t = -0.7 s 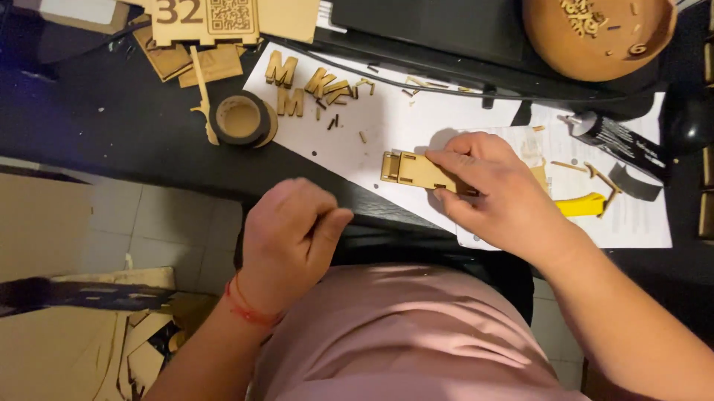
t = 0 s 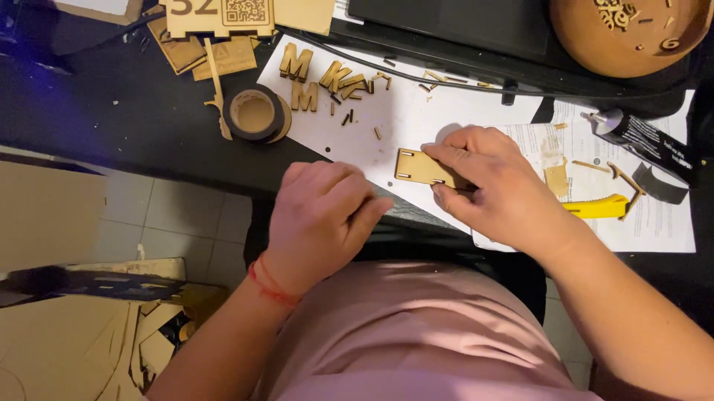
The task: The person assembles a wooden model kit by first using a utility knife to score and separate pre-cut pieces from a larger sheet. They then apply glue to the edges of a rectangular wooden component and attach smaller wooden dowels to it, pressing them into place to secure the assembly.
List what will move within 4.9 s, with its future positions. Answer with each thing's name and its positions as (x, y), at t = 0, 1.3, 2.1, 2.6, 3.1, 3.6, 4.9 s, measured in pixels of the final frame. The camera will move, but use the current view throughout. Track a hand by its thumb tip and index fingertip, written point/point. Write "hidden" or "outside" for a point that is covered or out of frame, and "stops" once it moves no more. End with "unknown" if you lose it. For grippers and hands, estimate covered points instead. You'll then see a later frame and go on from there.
stacked rectangular slotted wooden plates: (435, 170) (697, 277) outside outside outside hidden outside
left hand: (389, 197)/(362, 206) (633, 272)/(647, 260) outside outside outside outside outside
right hand: (438, 190)/(425, 150) outside unknown

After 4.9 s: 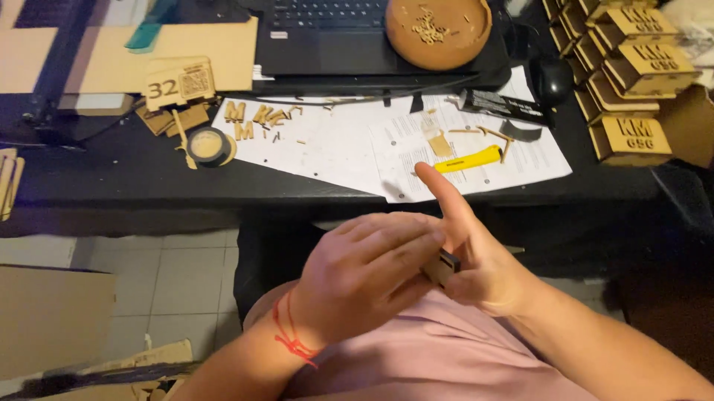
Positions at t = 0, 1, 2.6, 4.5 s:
stacked rectangular slotted wooden plates: (441, 265) (408, 213) (364, 188) (393, 182)
left hand: (443, 271)/(448, 243) (416, 283)/(426, 257) (346, 178)/(344, 183) (105, 166)/(111, 189)
right hand: (435, 276)/(417, 169) (404, 258)/(394, 187) (385, 190)/(377, 156) (455, 204)/(448, 202)

